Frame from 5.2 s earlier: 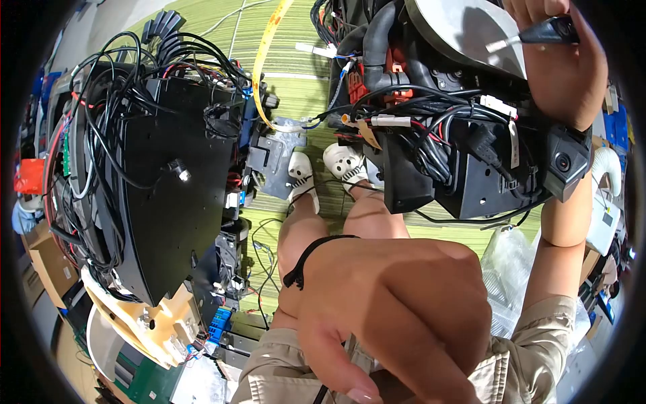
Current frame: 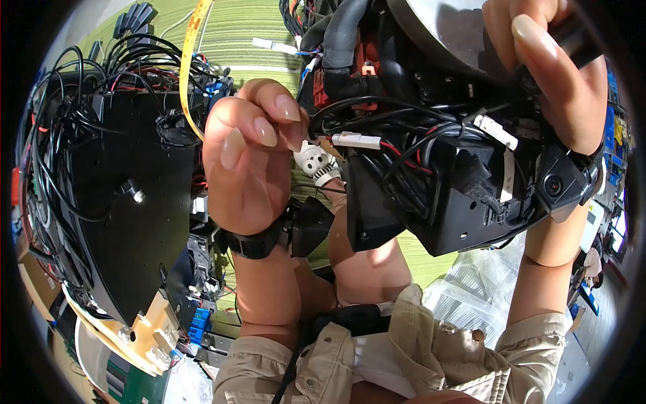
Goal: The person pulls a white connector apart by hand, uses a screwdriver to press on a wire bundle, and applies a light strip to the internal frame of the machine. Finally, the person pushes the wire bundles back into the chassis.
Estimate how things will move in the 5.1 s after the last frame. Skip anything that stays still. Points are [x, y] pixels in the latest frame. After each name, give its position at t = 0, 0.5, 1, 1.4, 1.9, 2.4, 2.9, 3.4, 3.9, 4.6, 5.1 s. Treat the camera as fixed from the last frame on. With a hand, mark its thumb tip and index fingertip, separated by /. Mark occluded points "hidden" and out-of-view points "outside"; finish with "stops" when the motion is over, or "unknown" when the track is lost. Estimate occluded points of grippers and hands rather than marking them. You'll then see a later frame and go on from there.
black-handled screwdriver: hidden hidden [533, 80] [545, 63] [542, 72] [525, 69] [522, 70] [524, 68] [535, 81] [536, 69] [535, 68]
left hand: [211, 152]/[255, 140] [211, 151]/[258, 139] [210, 153]/[258, 128] [274, 180]/[317, 135] [274, 163]/[308, 162] [267, 159]/[304, 158] [265, 165]/[301, 157] [263, 156]/[291, 169] [260, 161]/[285, 176] [258, 162]/[288, 167] [255, 162]/[289, 164]

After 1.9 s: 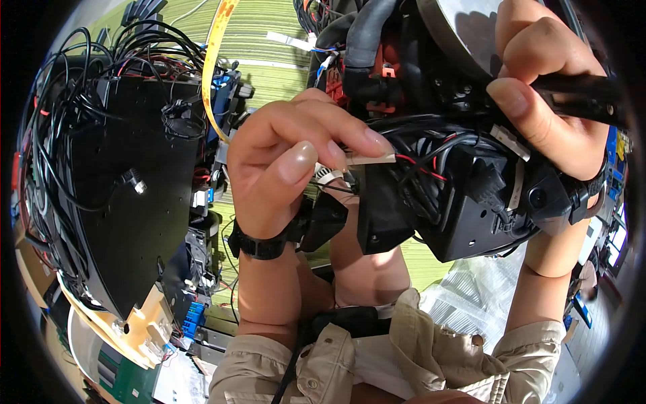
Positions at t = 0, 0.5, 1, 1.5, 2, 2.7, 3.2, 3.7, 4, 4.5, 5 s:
black-handled screwdriver: [570, 96] [558, 92] [552, 92] [543, 84] [553, 98] [553, 85] [553, 85] [575, 61] hidden hidden [608, 99]
left hand: [296, 160]/[328, 161] [287, 156]/[324, 157] [287, 162]/[321, 156] [284, 153]/[308, 168] [280, 157]/[303, 174] [279, 159]/[306, 166] [277, 159]/[308, 162] [278, 156]/[308, 162] [288, 158]/[304, 168] [302, 167]/[316, 174] [302, 164]/[316, 172]
right hand: [479, 59]/[521, 46] [420, 81]/[482, 38] [427, 101]/[477, 40] [521, 119]/[547, 75] [504, 117]/[509, 88] [507, 81]/[503, 45] [503, 81]/[511, 51] [581, 88]/[579, 72] unknown

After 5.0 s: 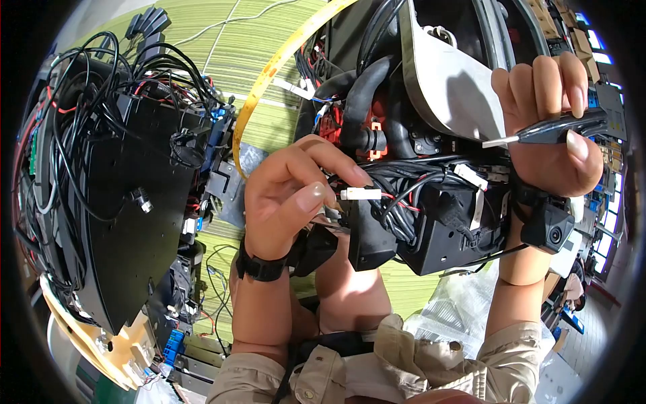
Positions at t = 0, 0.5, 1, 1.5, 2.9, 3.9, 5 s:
black-handled screwdriver: [550, 131] [541, 135] [502, 130] [486, 156] [365, 175] [390, 198] [367, 186]
white and orange connector plug: hidden hidden hidden [322, 204] [309, 174] hidden hidden
left hand: [319, 196]/[325, 203] [312, 191]/[319, 197] [309, 194]/[324, 186] [294, 159]/[297, 145] [314, 181]/[319, 146] [326, 184]/[333, 168] [328, 181]/[339, 158]
right hand: [580, 147]/[574, 103] [567, 158]/[570, 125] [519, 186]/[534, 117] [528, 211]/[493, 121] [365, 187]/[369, 162] [382, 227]/[399, 181] [370, 215]/[337, 150]

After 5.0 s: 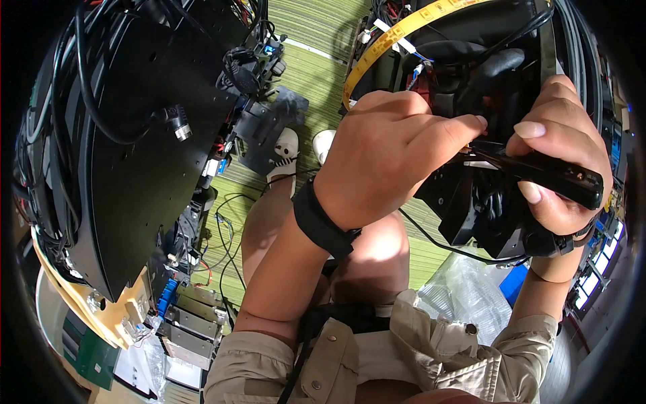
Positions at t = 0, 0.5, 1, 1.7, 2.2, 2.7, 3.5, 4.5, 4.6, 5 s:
black-handled screwdriver: [535, 168] [530, 186] [535, 182] [541, 172] [549, 170] [554, 157] [567, 179] [540, 121] [542, 120] [538, 131]
yellow LED light strip: [419, 18] [419, 18] [419, 18] [419, 18] [419, 18] [419, 18] [419, 18] [330, 22] [316, 23] [380, 18]
white connector on black cable: hidden hidden hidden hidden hidden hidden hidden [374, 66] [368, 54] [367, 80]
left hand: [439, 144]/[467, 125] [435, 145]/[470, 124] [437, 142]/[469, 122] [436, 146]/[470, 125] [432, 142]/[464, 114] [434, 144]/[462, 105] [455, 174]/[449, 153] [385, 113]/[393, 101] [385, 108]/[398, 87] [395, 124]/[408, 109]
right hand: [519, 194]/[522, 124] [502, 207]/[520, 158] [512, 205]/[525, 155] [525, 196]/[532, 149] [543, 205]/[559, 152] [549, 189]/[572, 139] [596, 215]/[590, 161] [567, 157]/[571, 109] [564, 152]/[572, 116] [576, 184]/[567, 121]

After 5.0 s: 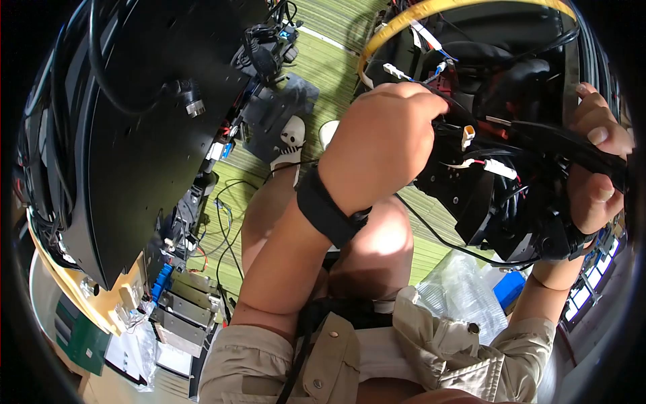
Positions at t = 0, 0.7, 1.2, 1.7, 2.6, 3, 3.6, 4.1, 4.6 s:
black-handled screwdriver: [560, 141] [562, 138] [563, 138] [564, 136] [565, 119] [564, 121] [562, 116] [545, 108] [501, 96]
yellow LED light strip: [424, 10] [407, 10] [398, 9] [400, 9] [357, 14] [364, 13] [395, 6] outside outside
white connector on black cable: [394, 72] [385, 77] [389, 57] [386, 67] [400, 34] [388, 69] [381, 83] [379, 57] [385, 51]
left hand: [419, 118]/[433, 105] [424, 138]/[438, 120] [424, 127]/[441, 106] [422, 130]/[439, 110] [427, 107]/[421, 62] [420, 116]/[431, 103] [426, 125]/[439, 111] [426, 116]/[432, 81] [429, 99]/[436, 73]
right hand: [591, 196]/[586, 136] [598, 189]/[587, 131] [596, 182]/[585, 129] [595, 174]/[585, 129] [599, 169]/[601, 125] [588, 182]/[607, 125] [574, 151]/[577, 113] [564, 133]/[571, 97] [520, 126]/[522, 89]

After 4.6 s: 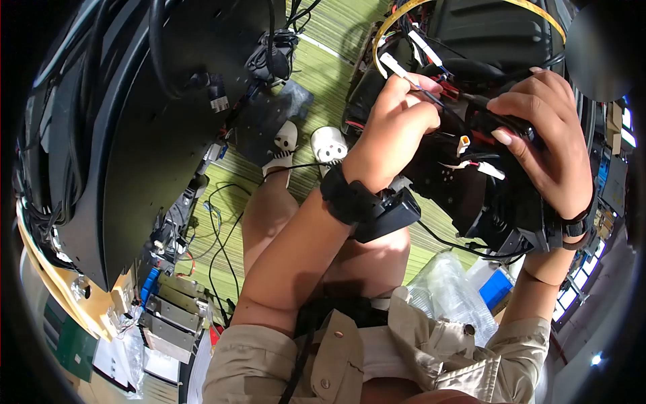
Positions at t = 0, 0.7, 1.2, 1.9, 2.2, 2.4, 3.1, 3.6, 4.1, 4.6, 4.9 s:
black-handled screwdriver: [495, 111] [484, 120] [478, 119] [483, 121] [481, 117] [478, 119] [476, 119] [478, 119] [485, 121] stops
yellow LED light strip: [416, 4] [392, 29] [390, 33] [383, 42] [377, 47] stops
left hand: [431, 111]/[437, 88] [429, 108]/[440, 88] [429, 109]/[440, 89] [430, 105]/[439, 91] [425, 103]/[436, 101] [424, 102]/[437, 106] [423, 103]/[438, 109] [425, 103]/[439, 109] [426, 104]/[439, 96] [430, 112]/[440, 124] [432, 114]/[441, 120]
right hand: [509, 137]/[513, 106] [503, 134]/[498, 113] [495, 137]/[496, 110] [502, 136]/[496, 106] [504, 137]/[502, 106] [499, 142]/[496, 108] [495, 145]/[492, 106] [497, 139]/[496, 102] [503, 140]/[507, 103] stops

